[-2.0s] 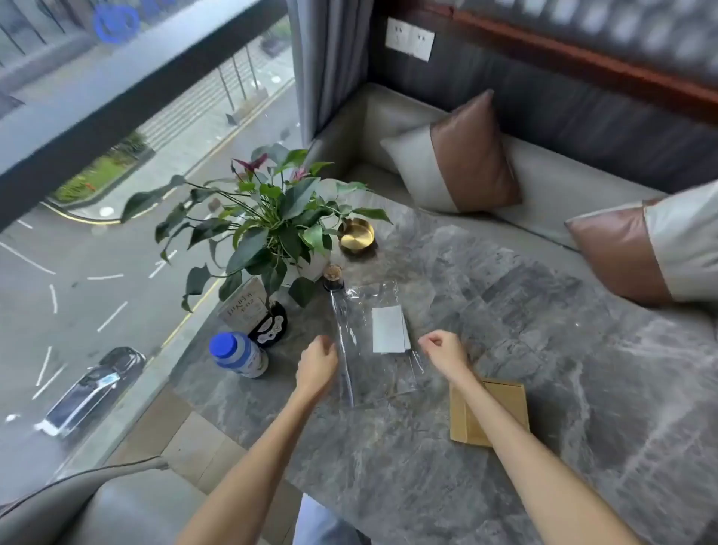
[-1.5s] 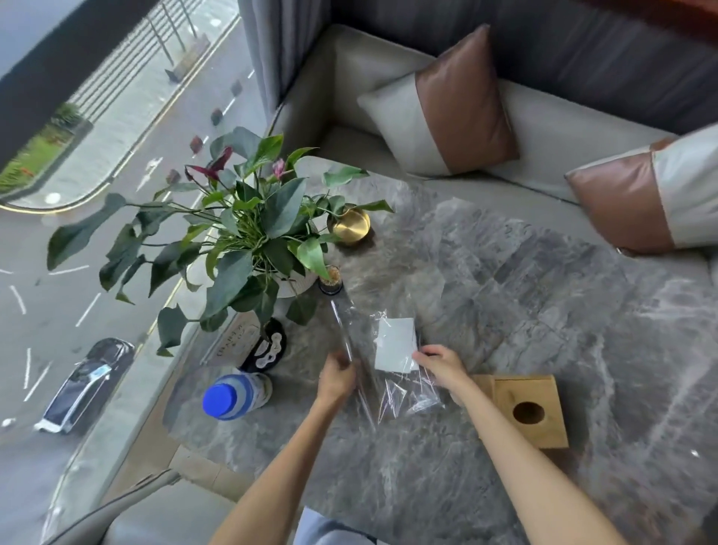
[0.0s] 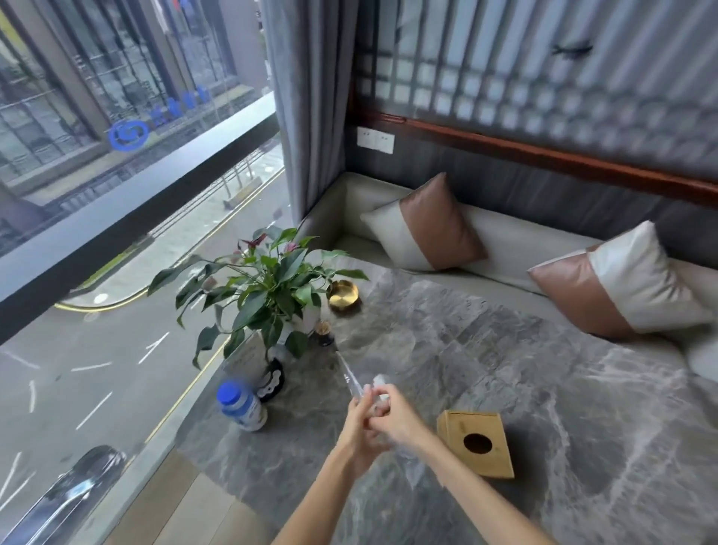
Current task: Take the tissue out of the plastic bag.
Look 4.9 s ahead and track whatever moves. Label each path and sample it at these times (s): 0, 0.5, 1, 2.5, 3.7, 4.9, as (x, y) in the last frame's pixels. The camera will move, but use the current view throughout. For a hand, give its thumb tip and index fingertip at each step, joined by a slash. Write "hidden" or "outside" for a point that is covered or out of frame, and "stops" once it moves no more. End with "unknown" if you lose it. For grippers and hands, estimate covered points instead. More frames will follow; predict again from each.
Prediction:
clear plastic bag: (387, 427) (376, 361) (412, 268) (534, 49) (439, 123) (479, 61)
white tissue stack: (379, 396) (358, 357) (371, 306) (434, 170) (387, 202) (441, 181)
left hand: (374, 386)/(382, 396) (340, 357)/(364, 372) (312, 159)/(275, 119) outside outside outside
right hand: (369, 426)/(367, 400) (383, 304)/(379, 301) (402, 185)/(394, 183) outside outside outside

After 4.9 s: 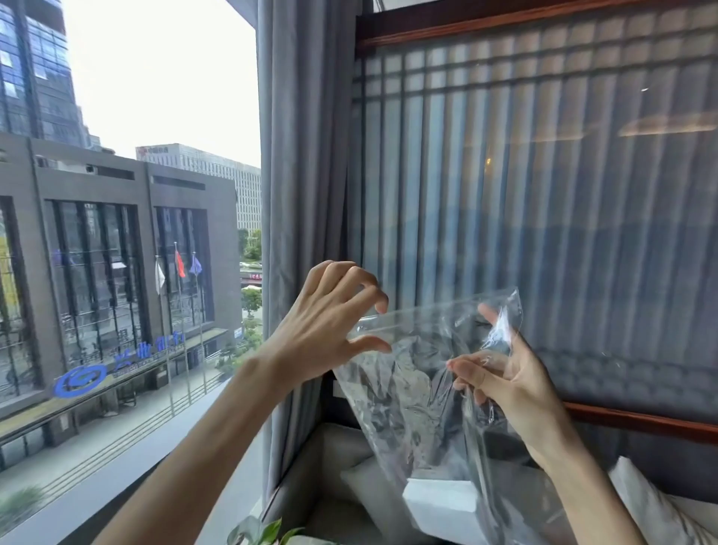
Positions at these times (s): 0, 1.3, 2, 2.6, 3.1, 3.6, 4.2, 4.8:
clear plastic bag: (449, 421) (412, 453) (432, 483) (404, 526) outside outside outside outside
white tissue stack: (443, 508) outside outside outside outside outside outside outside
left hand: (394, 348)/(381, 306) (447, 301)/(436, 302) (410, 367)/(408, 382) (428, 441)/(413, 450) outside outside outside outside
right hand: (453, 369)/(476, 306) (453, 415)/(478, 344) (485, 453)/(505, 378) (441, 497)/(432, 453) outside outside outside outside

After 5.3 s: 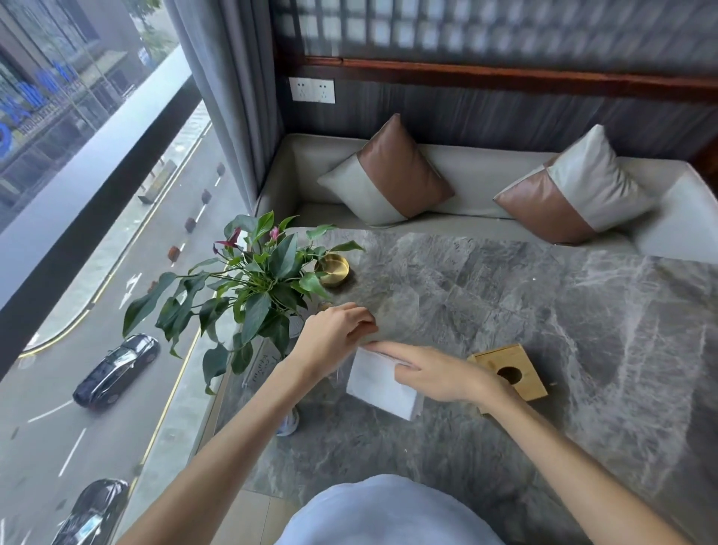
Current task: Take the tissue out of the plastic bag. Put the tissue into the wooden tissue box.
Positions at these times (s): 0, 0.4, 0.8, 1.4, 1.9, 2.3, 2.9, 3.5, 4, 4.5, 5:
clear plastic bag: (376, 360) (372, 366) (402, 356) (405, 380) (382, 408) stops
white tissue stack: (383, 383) (429, 364) (533, 327) (575, 370) (556, 395) (563, 392) (569, 392) (569, 392) (569, 392) (567, 393) (587, 402)
wooden tissue box: (509, 376) (509, 376) (509, 376) (509, 376) (509, 376) (509, 376) (499, 387) stops
left hand: (371, 322)/(374, 323) (372, 322)/(377, 322) (360, 340)/(384, 326) (396, 465)/(425, 442) (415, 474)/(408, 434) (432, 441)/(420, 422) (482, 400)/(468, 381) (482, 400)/(470, 382) (548, 404)/(551, 382) (577, 419)/(575, 418) (574, 413)/(564, 383)
right hand: (398, 366)/(361, 342) (447, 349)/(434, 313) (545, 327)/(520, 313) (581, 365)/(569, 364) (562, 396)/(567, 392) (565, 371)/(562, 360) (516, 385)/(524, 361) (516, 343)/(509, 341) (579, 366)/(573, 362) (577, 407)/(572, 386) (610, 418)/(589, 393)

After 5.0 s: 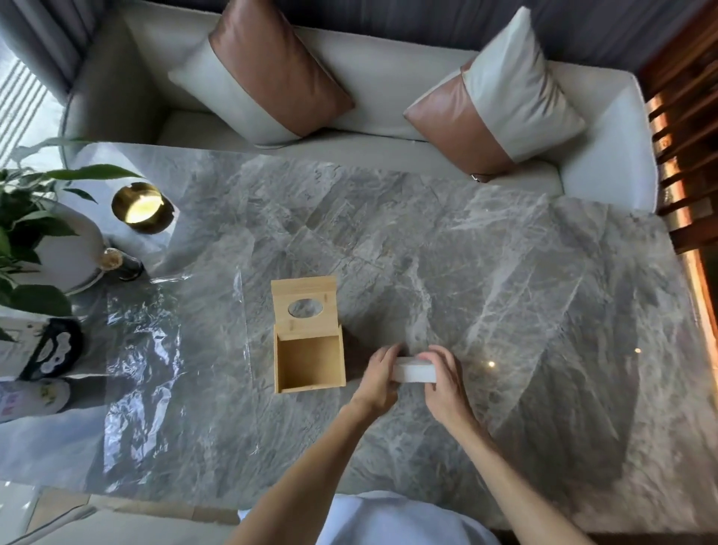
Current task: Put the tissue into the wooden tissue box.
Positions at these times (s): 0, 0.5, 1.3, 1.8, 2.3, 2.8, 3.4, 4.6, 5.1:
white tissue stack: (413, 370) (414, 369) (380, 371) (317, 358) (295, 365) (306, 369) (302, 367) (309, 368) (309, 368)
left hand: (396, 381)/(398, 347) (389, 379)/(401, 356) (370, 378)/(374, 365) (267, 372)/(269, 360) (278, 399)/(279, 357) (277, 407)/(283, 361) (280, 405)/(283, 363) (300, 377)/(302, 385) (282, 313)/(280, 308)
right hand: (436, 386)/(422, 358) (432, 381)/(428, 340) (382, 380)/(372, 368) (323, 369)/(325, 345) (313, 360)/(288, 340) (312, 369)/(306, 354) (297, 376)/(303, 354) (323, 373)/(334, 377) (347, 294)/(336, 296)

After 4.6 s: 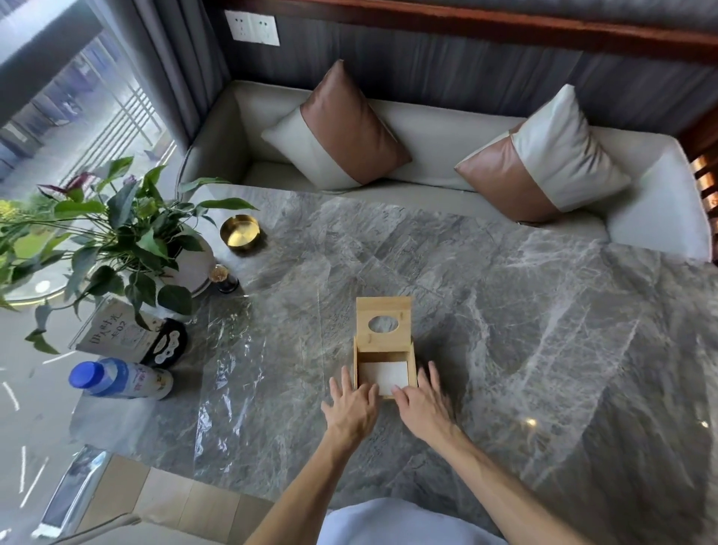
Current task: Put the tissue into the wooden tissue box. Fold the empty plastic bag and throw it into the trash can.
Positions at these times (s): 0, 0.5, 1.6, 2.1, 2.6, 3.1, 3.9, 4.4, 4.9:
clear plastic bag: (264, 376) (264, 376) (264, 376) (264, 376) (264, 376) (273, 376) (427, 327) (396, 266) (417, 265)
wooden tissue box: (384, 369) (387, 370) (378, 340) (377, 290) stops
left hand: (375, 385)/(372, 396) (371, 322)/(361, 321) (361, 369)/(353, 330) (360, 310)/(357, 281) (229, 364)/(234, 363) (216, 389)/(207, 393) (359, 334)/(359, 332) (291, 305)/(290, 260) (254, 264)/(267, 283)
right hand: (396, 383)/(401, 392) (425, 311)/(409, 315) (402, 358)/(408, 327) (396, 306)/(404, 283) (364, 351)/(359, 346) (309, 367)/(311, 365) (516, 339)/(502, 325) (535, 268)/(494, 232) (530, 208)/(549, 224)

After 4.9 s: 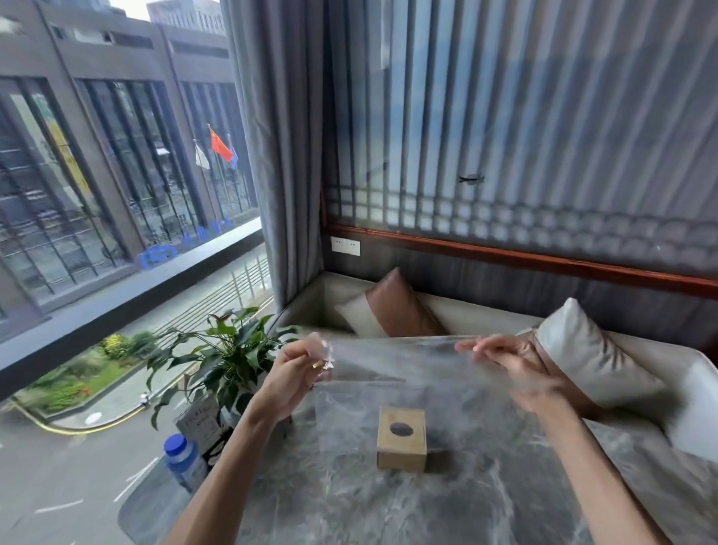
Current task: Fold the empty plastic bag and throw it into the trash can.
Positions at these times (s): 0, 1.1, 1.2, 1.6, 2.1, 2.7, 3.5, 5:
clear plastic bag: (415, 382) (414, 347) (420, 344) (418, 317) (402, 334) (405, 320) (412, 327) (392, 330)
left hand: (324, 358)/(330, 361) (324, 277)/(321, 246) (377, 302)/(377, 263) (375, 279)/(382, 280) (360, 294)/(368, 290) (356, 313)/(358, 305) (354, 329)/(360, 320) (328, 316)/(324, 299)
right hand: (474, 351)/(475, 355) (453, 281)/(438, 256) (432, 281)/(406, 253) (490, 191)/(487, 165) (457, 295)/(447, 291) (454, 317)/(441, 303) (467, 325)/(450, 315) (403, 288)/(413, 259)

